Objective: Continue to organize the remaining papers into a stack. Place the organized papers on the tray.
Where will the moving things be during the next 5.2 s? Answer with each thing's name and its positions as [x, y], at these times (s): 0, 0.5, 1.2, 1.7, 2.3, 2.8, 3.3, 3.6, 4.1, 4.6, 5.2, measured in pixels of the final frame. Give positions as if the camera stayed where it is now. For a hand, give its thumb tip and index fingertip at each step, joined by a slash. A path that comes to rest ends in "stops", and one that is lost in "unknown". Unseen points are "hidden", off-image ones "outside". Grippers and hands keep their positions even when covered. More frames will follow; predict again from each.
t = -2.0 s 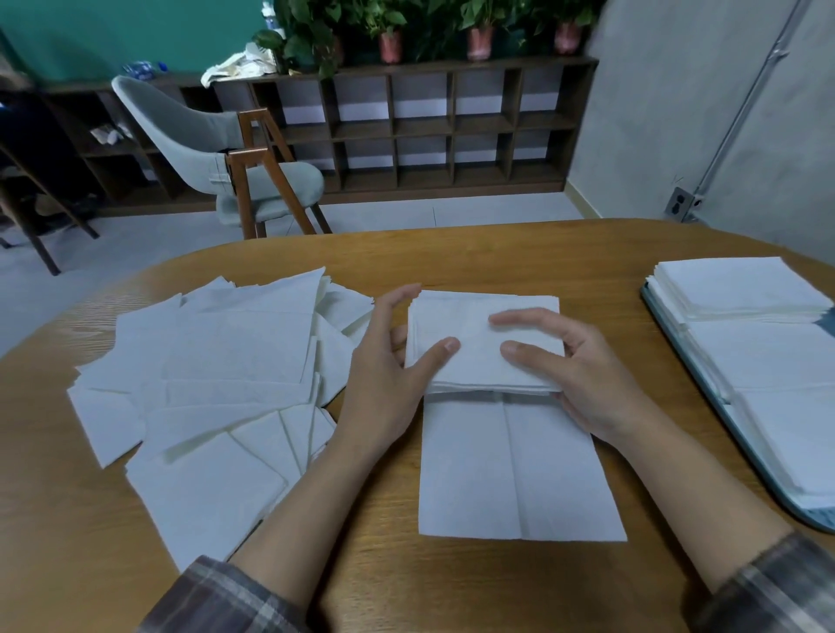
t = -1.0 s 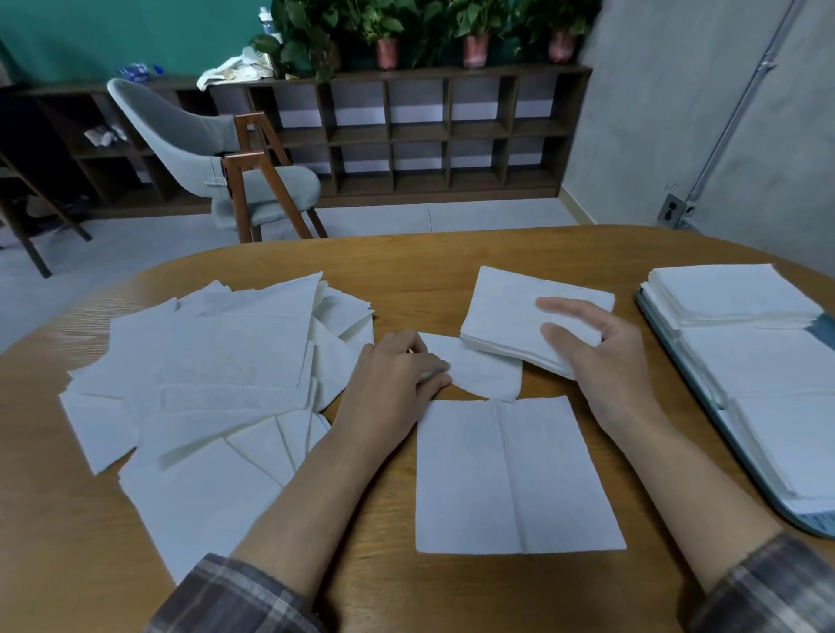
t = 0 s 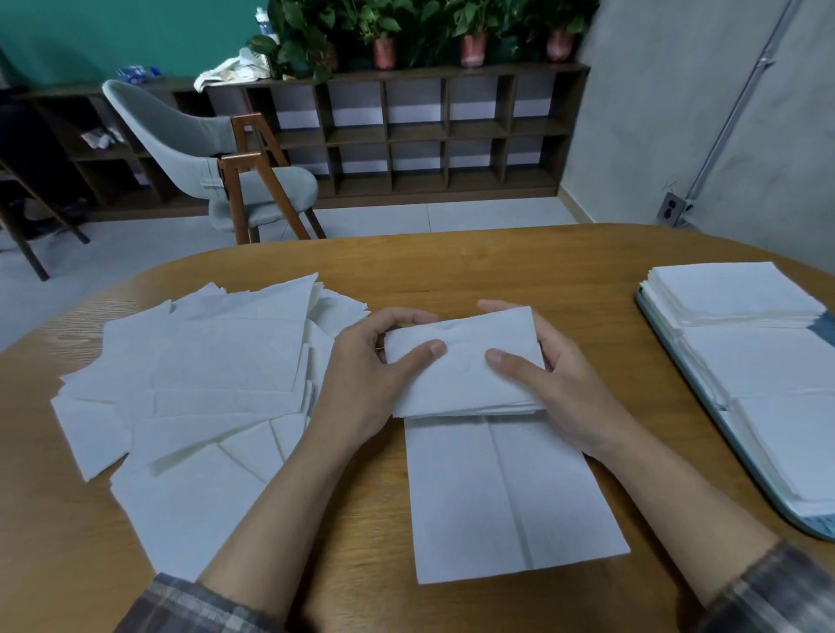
stack of folded white napkins: [467, 368] [477, 353] [511, 341] [485, 336] [466, 378] [467, 381] [477, 367] [466, 367] [471, 370] [473, 374] [720, 348]
creased square white napkin: [506, 491] [506, 491] [513, 499] [508, 414] [460, 376] hidden hidden hidden hidden hidden hidden
left hand: [439, 339]/[433, 320] [427, 309]/[425, 299] [479, 443]/[505, 438] [448, 388]/[455, 390] [420, 338]/[425, 332] [432, 340]/[426, 329] [444, 325]/[427, 293] [441, 355]/[416, 292] [453, 378]/[451, 335] [460, 385]/[453, 335] [661, 360]/[653, 328]
right hand: [490, 352]/[482, 306] [500, 343]/[521, 268] [531, 343]/[516, 316] [535, 312]/[494, 337] [497, 355]/[478, 348] [499, 339]/[476, 331] [511, 331]/[519, 276] [480, 372]/[488, 301] [481, 392]/[474, 343] [483, 399]/[484, 352] [741, 357]/[752, 301]

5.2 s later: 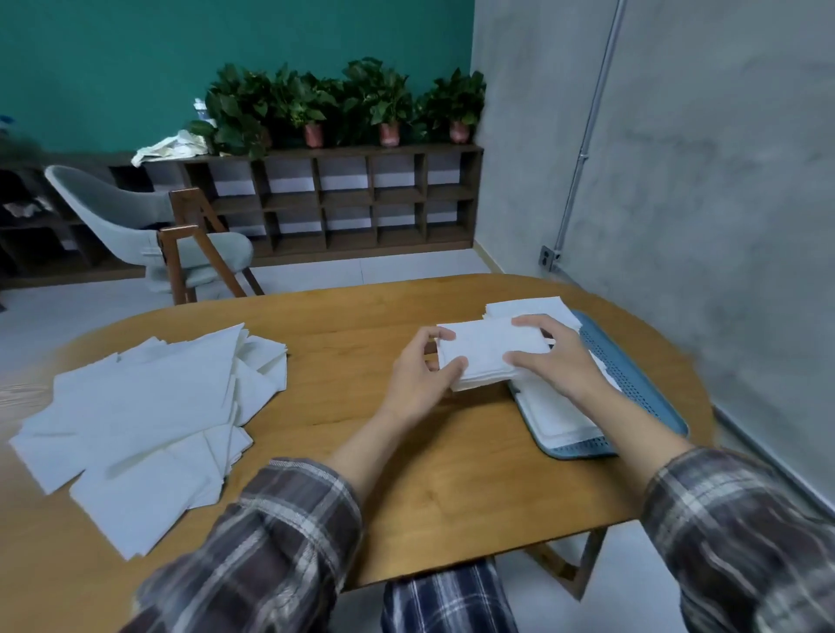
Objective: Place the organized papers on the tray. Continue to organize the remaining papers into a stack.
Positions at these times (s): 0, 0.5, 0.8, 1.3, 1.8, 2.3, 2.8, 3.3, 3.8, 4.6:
stack of folded white napkins: [491, 350] [554, 346] [547, 348] [537, 351] [537, 359] [527, 351] stops
loose pile of white napkins: [154, 420] [154, 420] [154, 420] [154, 420] [154, 420] [154, 420] [154, 420] [197, 416] [279, 392] [281, 402]
left hand: [460, 360]/[454, 341] [527, 353]/[518, 338] [521, 358]/[513, 347] [535, 340]/[520, 307] [534, 350]/[517, 321] [495, 323]/[479, 290] [276, 354]/[260, 319] [190, 396]/[187, 375] [301, 370]/[296, 355] [280, 351]/[268, 325]
right hand: [507, 355]/[512, 322] [566, 351]/[574, 323] [567, 354]/[571, 330] [544, 331]/[547, 303] [544, 338]/[542, 312] [495, 309]/[493, 282] [304, 342]/[304, 307] [231, 399]/[228, 374] [343, 374]/[330, 362] [344, 349]/[342, 332]

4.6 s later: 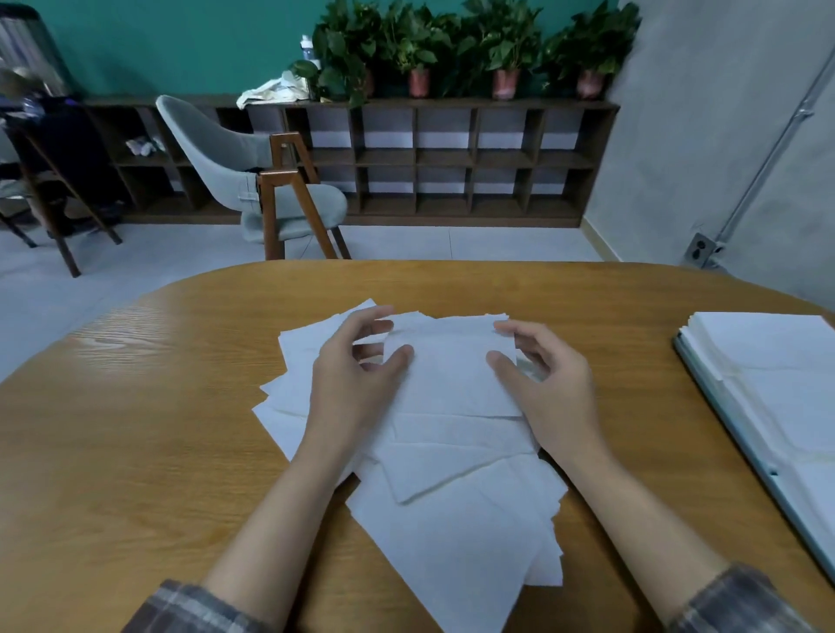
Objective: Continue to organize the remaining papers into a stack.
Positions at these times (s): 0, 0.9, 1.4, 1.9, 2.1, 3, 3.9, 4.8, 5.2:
thin stack of white napkins: [451, 365] [460, 378] [468, 383] [523, 357] [518, 348] [488, 377] [531, 361] [521, 365] [476, 382]
folded white napkin: hidden hidden [461, 446] [482, 423] [480, 428] [483, 387] hidden hidden hidden
folded white napkin: hidden hidden hidden hidden hidden [449, 459] [476, 438] [485, 407] [474, 394]
left hand: [406, 346]/[395, 308] [429, 352]/[429, 344] [436, 341]/[432, 334] [475, 443]/[467, 421] [464, 418]/[465, 413] [445, 349]/[445, 353] [490, 490]/[471, 433] [464, 385]/[472, 380] [448, 370]/[438, 341]
right hand: [493, 356]/[496, 332] [493, 359]/[498, 348] [493, 375]/[487, 344] [549, 362]/[534, 333] [544, 355]/[527, 330] [516, 367]/[506, 352] [557, 358]/[537, 339] [507, 374]/[499, 370] [502, 378]/[488, 350]

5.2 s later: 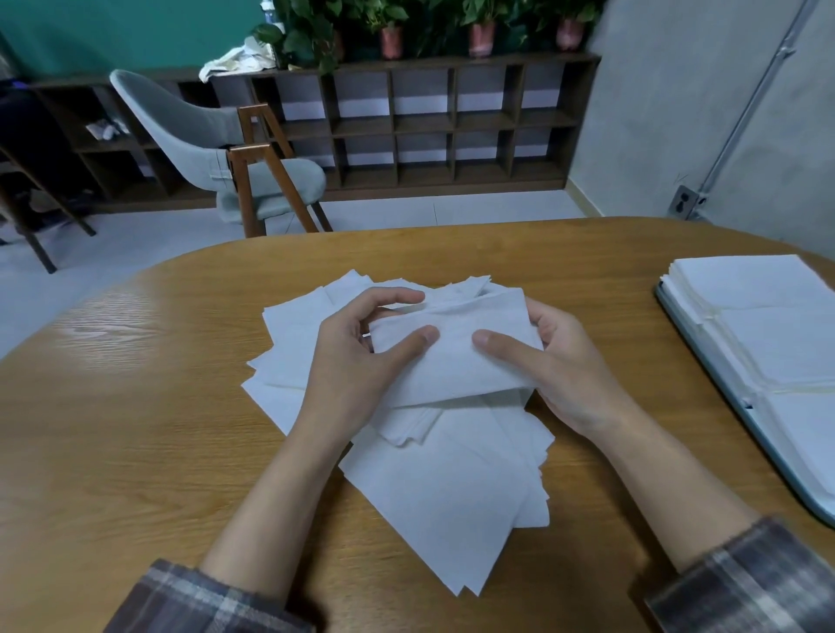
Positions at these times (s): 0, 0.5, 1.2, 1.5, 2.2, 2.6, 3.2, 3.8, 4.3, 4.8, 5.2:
thin stack of white napkins: [459, 339] [458, 344] [508, 321] [498, 326] [485, 312] [478, 313] [491, 283] [467, 333] [483, 317] [516, 297] [495, 305]
folded white napkin: [444, 502] [444, 502] [444, 502] [443, 502] [465, 410] [482, 420] [490, 343] [467, 334] hidden hidden hidden
folded white napkin: hidden hidden hidden hidden hidden hidden [484, 434] [484, 434] [484, 434] [467, 397] [475, 398]
left hand: [431, 329]/[419, 301] [429, 319]/[415, 297] [487, 444]/[477, 417] [482, 482]/[476, 457] [467, 361]/[443, 356] [479, 388]/[466, 389] [464, 357]/[461, 328] [429, 324]/[422, 318] [476, 351]/[430, 281] [455, 366]/[440, 345] [455, 366]/[460, 365]
right hand: [485, 333]/[470, 307] [484, 325]/[477, 306] [532, 317]/[518, 301] [520, 322]/[505, 306] [489, 324]/[480, 333] [505, 311]/[492, 320] [521, 295]/[513, 298] [488, 323]/[496, 278] [512, 307]/[533, 250] [544, 297]/[518, 294] [542, 273]/[497, 300]

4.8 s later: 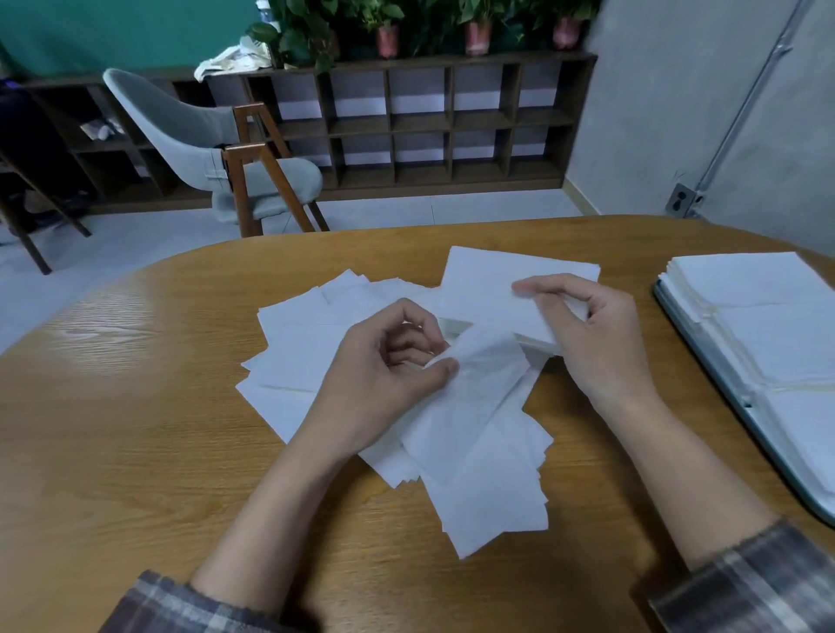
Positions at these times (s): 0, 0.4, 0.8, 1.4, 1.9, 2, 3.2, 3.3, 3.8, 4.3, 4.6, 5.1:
thin stack of white napkins: [513, 296] [491, 305] [483, 317] [458, 347] [463, 334] [470, 336] [473, 323] [472, 324] [459, 350] [466, 332] [519, 306] [512, 309]
folded white napkin: [463, 398] [471, 399] [459, 367] [454, 356] [461, 334] hidden hidden hidden hidden hidden hidden hidden
folded white napkin: hidden hidden [475, 475] [475, 475] [475, 475] [475, 475] [460, 359] [457, 362] [455, 359] [465, 333] hidden hidden
left hand: [452, 366]/[436, 345] [451, 366]/[456, 365] [438, 335]/[434, 305] [436, 328]/[420, 296] [436, 329]/[404, 285] [448, 341]/[425, 285] [424, 325]/[431, 313] [418, 323]/[420, 309] [432, 323]/[424, 305] [432, 332]/[412, 288] [447, 410]/[487, 391] [450, 440]/[486, 427]
right hand: [541, 295]/[515, 293] [539, 272]/[493, 299] [491, 320]/[478, 321] [475, 337]/[479, 266] [489, 330]/[474, 301] [486, 337]/[472, 317] [484, 330]/[474, 327] [485, 335]/[472, 323] [473, 340]/[478, 264] [485, 339]/[474, 315] [540, 311]/[520, 289] [533, 313]/[513, 291]

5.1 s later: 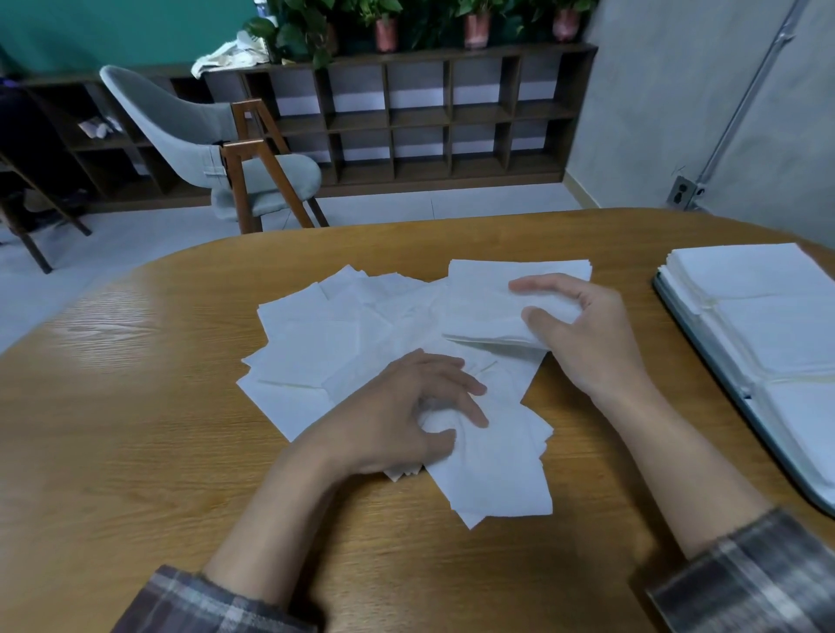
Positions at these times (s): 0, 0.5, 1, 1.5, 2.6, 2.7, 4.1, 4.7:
thin stack of white napkins: [511, 303] [509, 291] [503, 315] [479, 339] [491, 315] [483, 318] [501, 291] [484, 346]
folded white napkin: [491, 457] [500, 369] [463, 350] [461, 358] hidden hidden hidden hidden
folded white napkin: hidden hidden [482, 461] [482, 461] [482, 461] [485, 455] [501, 354] [477, 357]
left hand: [450, 433]/[486, 420] [464, 357]/[471, 375] [430, 323]/[432, 322] [431, 325]/[433, 322] [483, 474]/[485, 432] [478, 485]/[489, 436] [449, 352]/[450, 341] [426, 318]/[429, 314]
right hand: [533, 306]/[512, 284] [549, 264]/[490, 311] [498, 313]/[484, 306] [480, 334]/[471, 273] [521, 316]/[496, 294] [514, 319]/[491, 297] [530, 309]/[529, 313] [510, 332]/[497, 304]

